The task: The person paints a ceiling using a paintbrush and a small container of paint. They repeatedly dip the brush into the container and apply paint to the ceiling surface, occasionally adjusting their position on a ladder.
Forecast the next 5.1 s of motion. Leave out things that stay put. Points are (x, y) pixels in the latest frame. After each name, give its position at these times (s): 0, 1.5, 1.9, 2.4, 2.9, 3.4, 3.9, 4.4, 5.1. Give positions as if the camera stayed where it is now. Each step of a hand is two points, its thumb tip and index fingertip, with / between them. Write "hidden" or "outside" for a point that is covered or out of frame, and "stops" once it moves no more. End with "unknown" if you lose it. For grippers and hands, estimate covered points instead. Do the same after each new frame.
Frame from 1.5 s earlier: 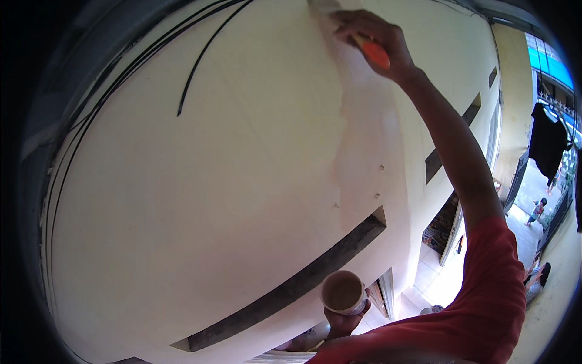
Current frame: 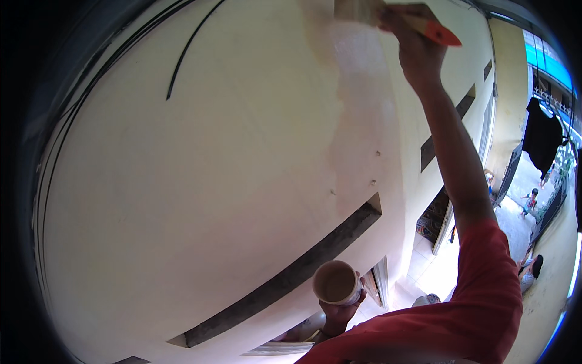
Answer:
paintbrush with orange-tipped handle: (393, 18) (374, 195) (387, 160) (400, 119) (381, 219) (356, 238) (393, 195) (407, 191) (411, 192)
small round paint container: (336, 283) (334, 291) (336, 291) (332, 294) (331, 295) (335, 295) (336, 297) (335, 299) (331, 303)
left hand: (319, 284)/(344, 268) (321, 293)/(340, 276) (322, 293)/(340, 275) (323, 289)/(340, 274) (323, 290)/(339, 275) (325, 289)/(342, 275) (325, 291)/(341, 274) (322, 295)/(339, 276) (320, 297)/(337, 280)
right hand: (381, 15)/(386, 11) (369, 194)/(372, 191) (361, 41)/(361, 35) (390, 127)/(390, 120) (374, 216)/(374, 211) (352, 242)/(351, 236) (380, 199)/(382, 195) (398, 194)/(398, 190) (395, 194)/(397, 192)

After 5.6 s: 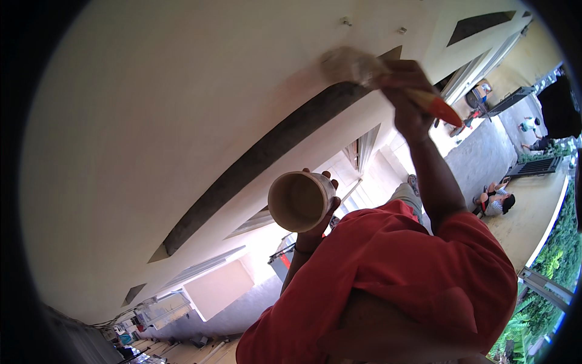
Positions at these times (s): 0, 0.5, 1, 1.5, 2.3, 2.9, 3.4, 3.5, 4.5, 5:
paintbrush with orange-tipped handle: (391, 83) (292, 184) (417, 94) (403, 99) (366, 161) (339, 186) (318, 206) (317, 206) (343, 196) (352, 197)
small round paint container: (301, 201) (291, 208) (291, 208) (292, 211) (337, 190) (355, 184) (348, 188) (342, 193) (366, 184) (375, 185)
left hand: (288, 192)/(305, 171) (283, 199)/(296, 182) (279, 201)/(294, 180) (283, 202)/(297, 181) (310, 185)/(327, 171) (314, 188)/(316, 188) (302, 211)/(292, 219) (296, 235)/(286, 247) (304, 253)/(292, 260) (304, 254)/(293, 260)
right hand: (380, 85)/(384, 81) (287, 183)/(284, 178) (392, 90)/(394, 88) (389, 103)/(394, 98) (348, 168)/(342, 165) (337, 167)/(325, 176) (327, 179)/(320, 194) (324, 189)/(320, 192) (366, 183)/(364, 186) (367, 177)/(365, 183)

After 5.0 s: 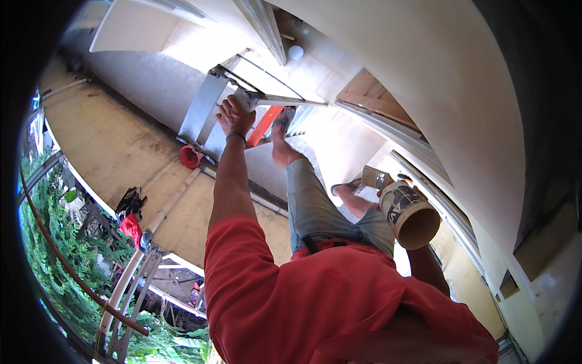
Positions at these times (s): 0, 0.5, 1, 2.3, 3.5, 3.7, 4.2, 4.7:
paintbrush with orange-tipped handle: (384, 181) (378, 173) (379, 174) (420, 195) (497, 300) (495, 330) (491, 304) (481, 282)
small round paint container: (410, 217) (410, 211) (402, 205) (410, 198) (428, 183) (457, 201) (465, 219) (456, 211)
left hand: (250, 110)/(234, 99) (251, 111)/(235, 99) (262, 118)/(231, 97) (396, 221)/(425, 203) (439, 168)/(446, 162) (440, 219)/(474, 187) (475, 161)/(492, 190) (468, 161)/(477, 173)
right hand: (420, 208)/(406, 198) (419, 203)/(401, 193) (412, 184)/(391, 174) (425, 186)/(420, 185) (489, 315)/(503, 304) (485, 336)/(503, 333) (486, 294)/(501, 297) (474, 270)/(490, 273)

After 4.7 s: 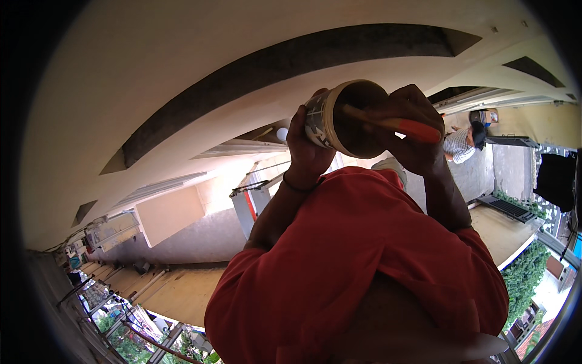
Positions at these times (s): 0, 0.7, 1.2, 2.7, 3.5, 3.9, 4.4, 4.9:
paintbrush with orange-tipped handle: (387, 122) (413, 109) (397, 123) (418, 115) (482, 51) (529, 47) hidden hidden
small round paint container: (348, 118) (351, 117) (351, 120) (351, 119) (317, 116) (316, 119) (325, 122) (323, 119)
left hand: (298, 106)/(326, 92) (300, 104)/(328, 91) (302, 108)/(328, 93) (301, 106)/(338, 94) (315, 127)/(321, 100) (297, 118)/(324, 100) (307, 120)/(335, 104) (298, 116)/(338, 101)
right hand: (366, 128)/(368, 113) (400, 116)/(409, 99) (381, 128)/(382, 114) (451, 104)/(435, 100) (475, 56)/(499, 48) (515, 44)/(527, 38) unknown

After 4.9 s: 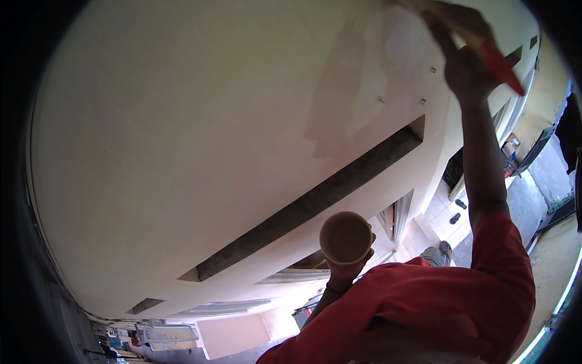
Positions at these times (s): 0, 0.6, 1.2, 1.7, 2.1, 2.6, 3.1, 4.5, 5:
paintbrush with orange-tipped handle: (459, 32) (465, 1) outside outside (361, 176) (437, 95) (400, 177) (360, 196) (410, 131)
right hand: (419, 39)/(419, 23) outside outside (411, 1)/outside (360, 168)/(361, 166) (412, 80)/(428, 72) (386, 176)/(407, 173) (356, 194)/(361, 191) (388, 124)/(409, 126)

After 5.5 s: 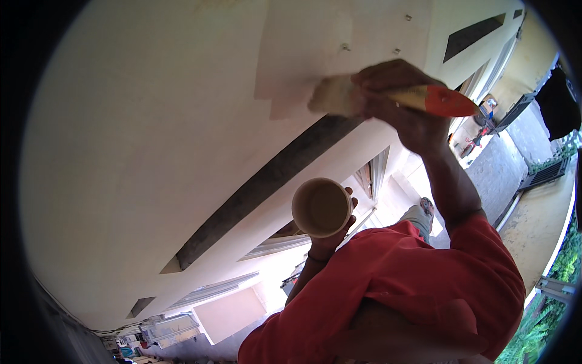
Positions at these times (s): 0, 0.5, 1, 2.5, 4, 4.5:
paintbrush with orange-tipped handle: (391, 96) (452, 31) (405, 34) (423, 16) (359, 111) (372, 113)
right hand: (365, 96)/(369, 82) (437, 17)/(440, 13) (401, 30)/(407, 34) (404, 15)/(411, 4) (348, 111)/(351, 103) (362, 100)/(369, 97)

